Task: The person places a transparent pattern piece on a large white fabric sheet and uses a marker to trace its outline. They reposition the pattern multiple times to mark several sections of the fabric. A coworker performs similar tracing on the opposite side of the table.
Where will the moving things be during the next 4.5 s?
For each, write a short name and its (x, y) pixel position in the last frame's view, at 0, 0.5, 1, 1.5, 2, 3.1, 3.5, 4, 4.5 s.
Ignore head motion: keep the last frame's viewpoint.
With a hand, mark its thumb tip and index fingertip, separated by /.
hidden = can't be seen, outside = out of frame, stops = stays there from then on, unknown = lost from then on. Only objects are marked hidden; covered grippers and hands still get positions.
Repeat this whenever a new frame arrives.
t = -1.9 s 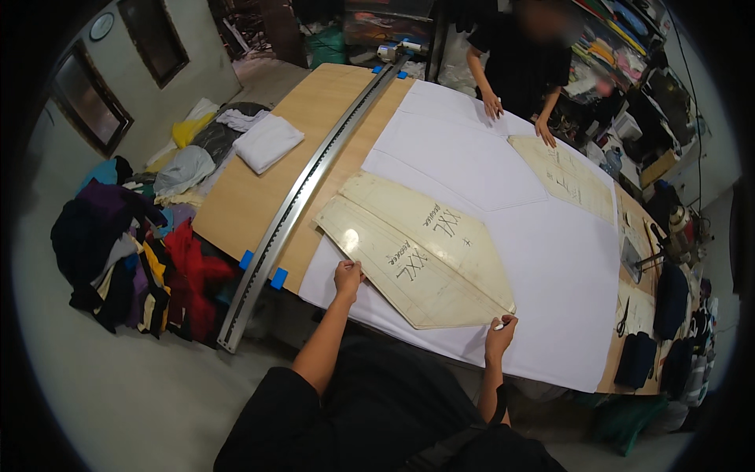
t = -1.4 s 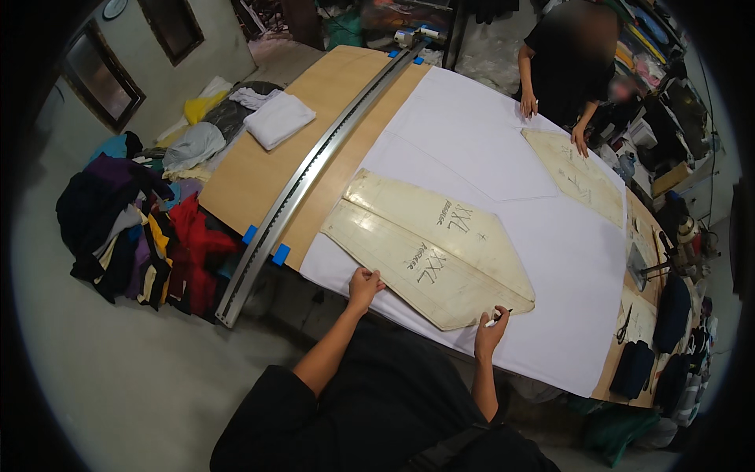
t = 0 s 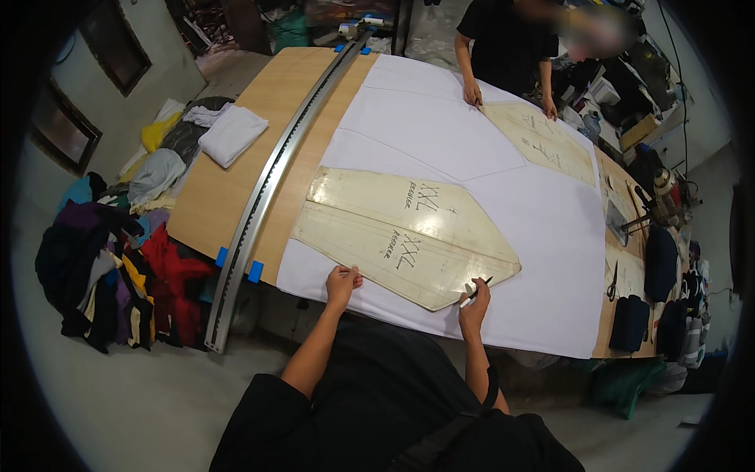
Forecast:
black and white marker: (474, 293) (477, 294) (477, 293) (490, 297) (489, 356) (398, 381) (396, 325) (365, 317) (365, 318)
left hand: (355, 265)/(353, 270) (357, 265)/(354, 270) (358, 264)/(355, 271) (337, 266)/(342, 272) (126, 314)/(235, 430) (57, 267)/(35, 250) (303, 247)/(310, 231) (302, 271)/(307, 248) (307, 261)/(312, 232)
right hand: (463, 295)/(474, 279) (465, 295)/(476, 279) (466, 294)/(476, 279) (483, 295)/(492, 283) (497, 356)/(506, 349) (402, 378)/(409, 372) (395, 317)/(402, 307) (360, 315)/(367, 300) (362, 316)/(367, 300)

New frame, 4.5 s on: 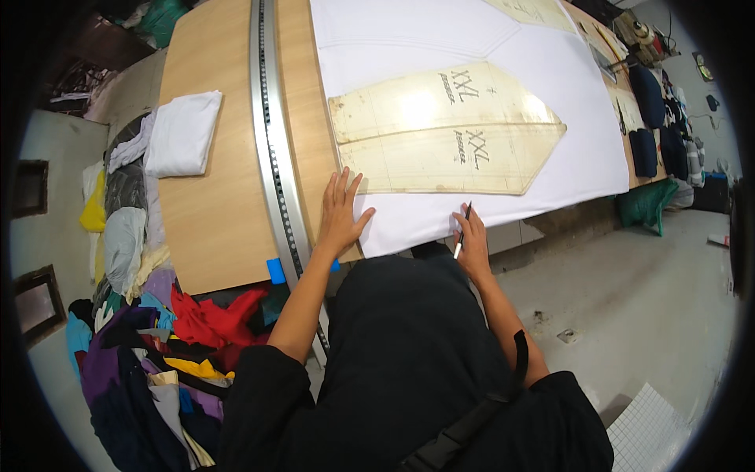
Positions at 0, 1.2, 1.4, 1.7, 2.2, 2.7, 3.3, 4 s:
black and white marker: (462, 231) (433, 200) (432, 200) (432, 201) (433, 198) (424, 185) (431, 186) (438, 189)
left hand: (371, 208)/(360, 175) (361, 205)/(345, 175) (361, 205)/(345, 174) (359, 205)/(345, 174) (353, 194)/(342, 166) (357, 201)/(346, 164) stops
right hand: (456, 231)/(454, 213) (435, 205)/(426, 185) (432, 201)/(426, 185) (432, 203)/(425, 185) (431, 200)/(426, 181) (419, 184)/(417, 165) (426, 184)/(424, 167) (432, 187)/(432, 171)

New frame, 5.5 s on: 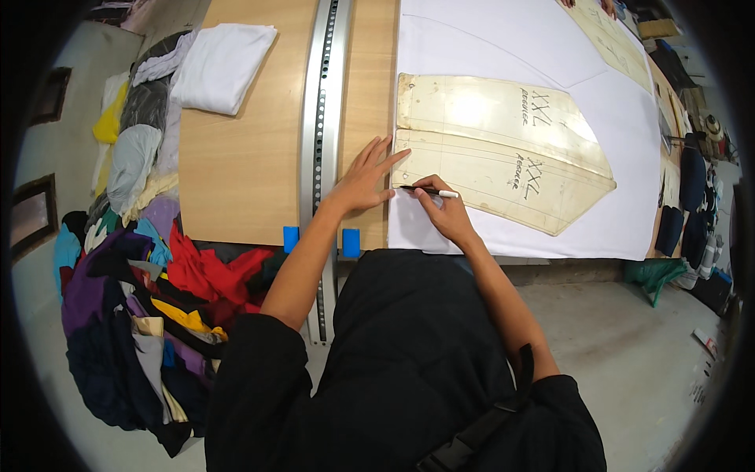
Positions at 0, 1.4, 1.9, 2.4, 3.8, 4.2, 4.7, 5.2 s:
black and white marker: (432, 191) (425, 196) (410, 196) (403, 189) (449, 204) (484, 212) (518, 226) (542, 234)
left hand: (394, 195)/(410, 150) (392, 195)/(408, 151) (379, 194)/(392, 152) (377, 191)/(391, 148) (396, 168)/(424, 150) (421, 175)/(443, 158) (489, 194)/(505, 178) (520, 210)/(535, 197)
right hand: (419, 192)/(418, 188) (415, 197)/(415, 192) (400, 198)/(398, 189) (394, 193)/(395, 188) (441, 207)/(441, 197) (475, 212)/(476, 204) (512, 227)/(513, 220) (537, 236)/(536, 230)

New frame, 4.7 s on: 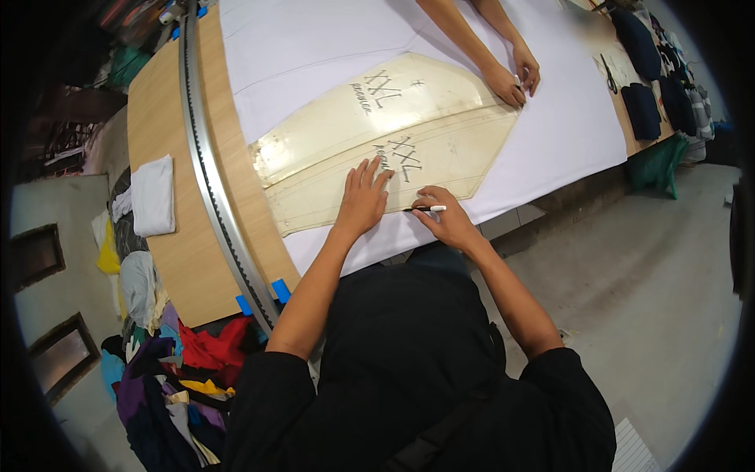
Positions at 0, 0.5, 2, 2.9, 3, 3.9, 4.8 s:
black and white marker: (425, 209) (459, 202) (426, 148) (275, 133) (274, 134) (318, 91) (423, 44)
left hand: (383, 194)/(390, 171) (425, 190)/(434, 169) (341, 162)/(324, 144) (313, 160)/(287, 152) (313, 161)/(287, 152) (324, 156)/(293, 141) (330, 161)/(292, 144)
right hand: (417, 213)/(417, 205) (451, 207)/(450, 201) (412, 150)/(410, 151) (265, 141)/(268, 139) (264, 141)/(268, 140) (311, 97)/(319, 100) (415, 48)/(418, 53)

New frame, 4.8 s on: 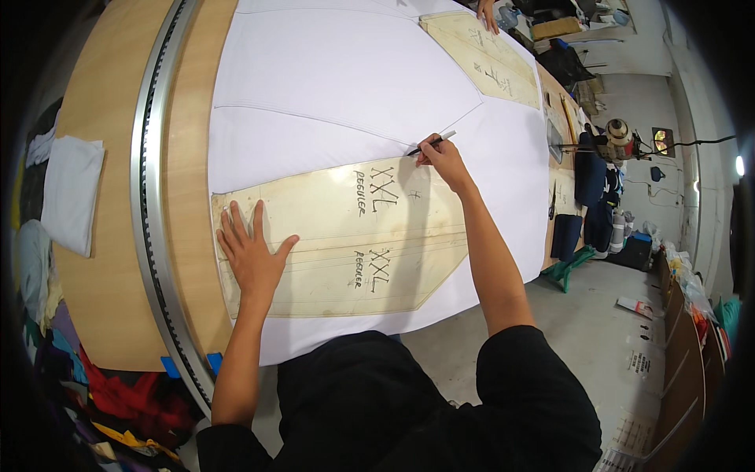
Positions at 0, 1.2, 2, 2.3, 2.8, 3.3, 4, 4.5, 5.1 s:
black and white marker: (432, 144) (446, 292) (423, 295) (421, 295) (447, 266) (471, 238) (472, 235) (469, 235) (475, 232)
left hand: (295, 238)/(258, 201) (385, 274)/(390, 242) (391, 280)/(377, 258) (396, 279)/(376, 257) (396, 281)/(371, 259) (420, 263)/(421, 234) (448, 238)/(460, 229) stops
right hand: (422, 144)/(421, 149) (440, 291)/(435, 289) (420, 304)/(415, 300) (418, 302)/(414, 298) (443, 276)/(441, 269) (465, 246)/(462, 240) (466, 241)/(464, 236) (464, 242)/(460, 235) (471, 234)/(466, 233)

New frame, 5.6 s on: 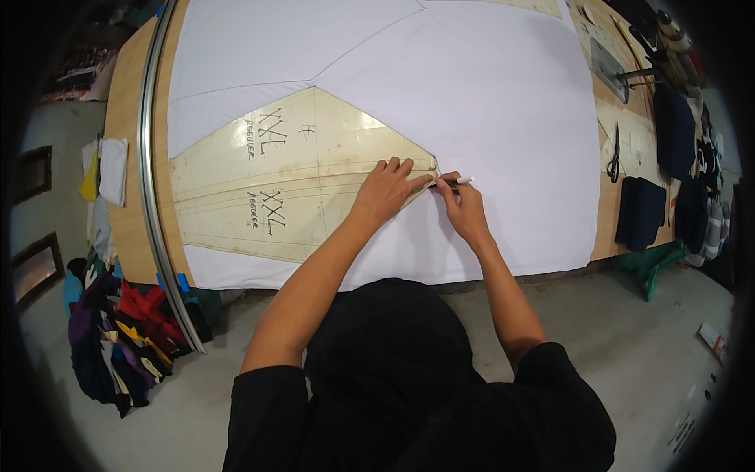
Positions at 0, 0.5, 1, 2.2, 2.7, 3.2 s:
black and white marker: (451, 182) (456, 186) (460, 181) (457, 183) (464, 180) (467, 180)
right hand: (441, 181)/(440, 182) (447, 182)/(446, 183) (450, 176)/(450, 177) (448, 179)/(447, 182) (453, 176)/(452, 178) (457, 174)/(456, 177)

